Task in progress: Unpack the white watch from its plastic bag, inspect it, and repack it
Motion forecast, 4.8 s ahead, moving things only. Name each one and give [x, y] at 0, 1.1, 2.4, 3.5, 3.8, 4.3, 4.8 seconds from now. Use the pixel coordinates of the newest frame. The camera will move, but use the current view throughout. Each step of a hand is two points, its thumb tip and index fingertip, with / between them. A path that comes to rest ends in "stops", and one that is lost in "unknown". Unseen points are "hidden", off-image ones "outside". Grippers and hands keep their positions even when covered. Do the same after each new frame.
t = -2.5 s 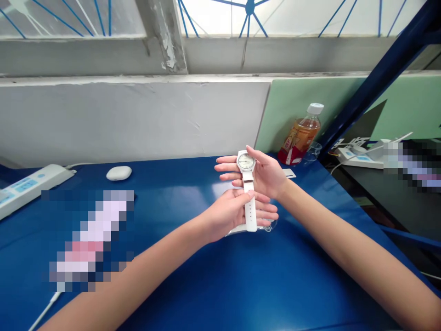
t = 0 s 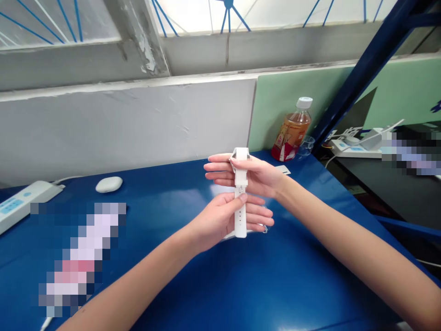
white wristwatch: [240, 175] [242, 177] [241, 177] [245, 169] [241, 175] [247, 182] [247, 185]
left hand: [254, 193]/[266, 204] [257, 198]/[270, 205] [249, 198]/[264, 202] [249, 192]/[254, 190] [249, 189]/[251, 193] [252, 195]/[258, 198] [253, 196]/[258, 200]
right hand: [228, 161]/[212, 161] [229, 165]/[211, 166] [232, 171]/[217, 158] [239, 157]/[225, 150] [237, 143]/[213, 164] [254, 128]/[217, 150] [255, 126]/[215, 150]

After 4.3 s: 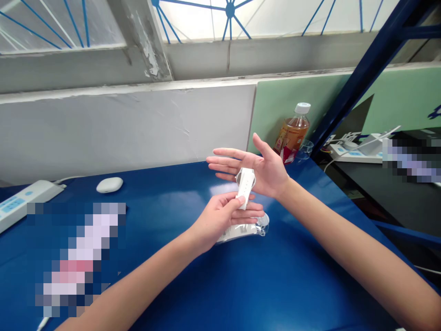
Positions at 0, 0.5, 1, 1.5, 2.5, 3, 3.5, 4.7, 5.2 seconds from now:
white wristwatch: [245, 186] [246, 188] [244, 192] [236, 181] [256, 203] [265, 207] [255, 209] hidden hidden
clear plastic bag with white label: [241, 231] [241, 231] [241, 231] [241, 231] [239, 223] [239, 221] [238, 217] [239, 217] [236, 219]
left hand: [250, 198]/[256, 201] [251, 199]/[256, 203] [254, 200]/[264, 208] [243, 193]/[249, 204] [238, 235]/[235, 208] [233, 230]/[233, 211] [230, 228]/[232, 207] [232, 231]/[232, 206] [233, 232]/[232, 208]
right hand: [252, 133]/[217, 154] [254, 131]/[215, 154] [250, 135]/[210, 162] [260, 158]/[245, 160] [262, 196]/[259, 195] [273, 200]/[270, 205] [260, 205]/[257, 204] [262, 215]/[259, 218] [259, 222]/[248, 220]

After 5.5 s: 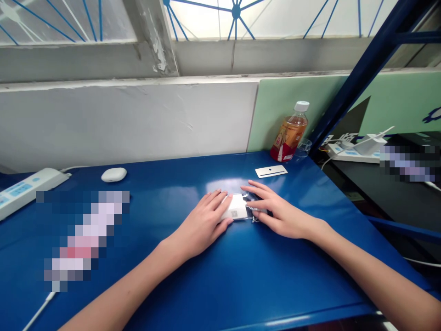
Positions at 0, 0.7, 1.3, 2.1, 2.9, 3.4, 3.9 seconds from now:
right hand: [256, 213]/[244, 212] [255, 204]/[248, 202] [250, 216]/[243, 209] [251, 217]/[244, 206] [249, 220]/[243, 210] [246, 223]/[240, 210] [243, 224]/[240, 213]

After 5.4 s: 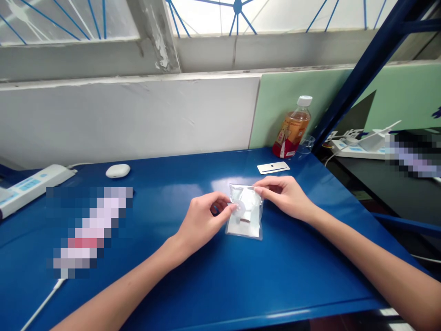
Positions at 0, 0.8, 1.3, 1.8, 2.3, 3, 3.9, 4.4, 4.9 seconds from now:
white wristwatch: [245, 204] [247, 208] [247, 205] [243, 205] [242, 205] [241, 205] [239, 204] [237, 199] [242, 204]
clear plastic bag with white label: [245, 212] [247, 218] [247, 213] [243, 212] [242, 211] [242, 211] [239, 211] [234, 203] [238, 205]
left hand: [235, 205]/[233, 208] [235, 212]/[241, 205] [219, 215]/[236, 202] [239, 239]/[237, 189] [238, 230]/[237, 191] [241, 235]/[234, 190] [234, 228]/[228, 184] [220, 201]/[225, 190] [230, 219]/[223, 190]
right hand: [255, 190]/[252, 193] [251, 224]/[244, 189] [254, 234]/[244, 184] [252, 235]/[243, 184] [255, 237]/[243, 186] [253, 236]/[246, 184] [253, 226]/[244, 190] [252, 207]/[244, 195] [260, 221]/[248, 187]

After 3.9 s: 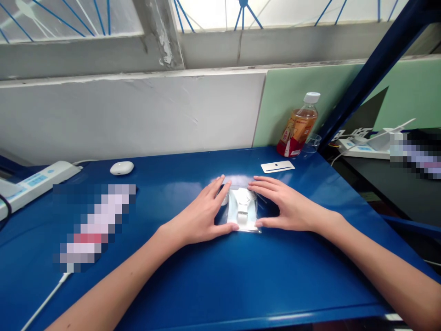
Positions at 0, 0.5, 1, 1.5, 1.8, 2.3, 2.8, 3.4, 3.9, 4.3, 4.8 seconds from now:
clear plastic bag with white label: [243, 210] [237, 201] [241, 203] [241, 203] [242, 204] [240, 204] [239, 204] [240, 204] stops
left hand: [237, 227]/[231, 183] [223, 200]/[228, 188] [233, 218]/[225, 189] [235, 219]/[228, 189] [233, 219]/[226, 188] [233, 221]/[225, 188] [234, 219]/[225, 189] [233, 218]/[225, 188] [232, 221]/[226, 187] [231, 218]/[237, 192] [225, 202]/[226, 180]
right hand: [256, 225]/[247, 189] [256, 206]/[248, 194] [264, 220]/[252, 186] [264, 220]/[254, 189] [262, 215]/[254, 190] [263, 220]/[253, 192] [262, 219]/[253, 189] [262, 222]/[252, 190] [266, 220]/[254, 185] [260, 219]/[247, 188] [260, 195]/[257, 189]

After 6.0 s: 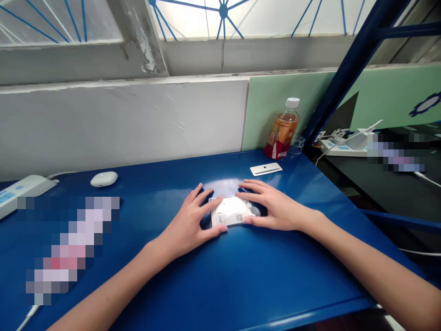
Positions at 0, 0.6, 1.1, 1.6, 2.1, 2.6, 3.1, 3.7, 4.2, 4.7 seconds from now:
white wristwatch: hidden hidden hidden hidden hidden hidden [252, 195] [251, 201] [259, 189] [281, 174]
clear plastic bag with white label: [232, 211] [231, 210] [230, 209] [230, 207] [228, 207] [228, 208] [227, 204] [223, 206] stops
right hand: [246, 223]/[235, 196] [252, 204]/[247, 202] [250, 207]/[239, 202] [258, 198]/[246, 195] [251, 201]/[244, 197] [247, 207]/[240, 201] [258, 200]/[253, 195] [248, 210]/[240, 198] [262, 194]/[258, 190] [275, 167]/[277, 174]

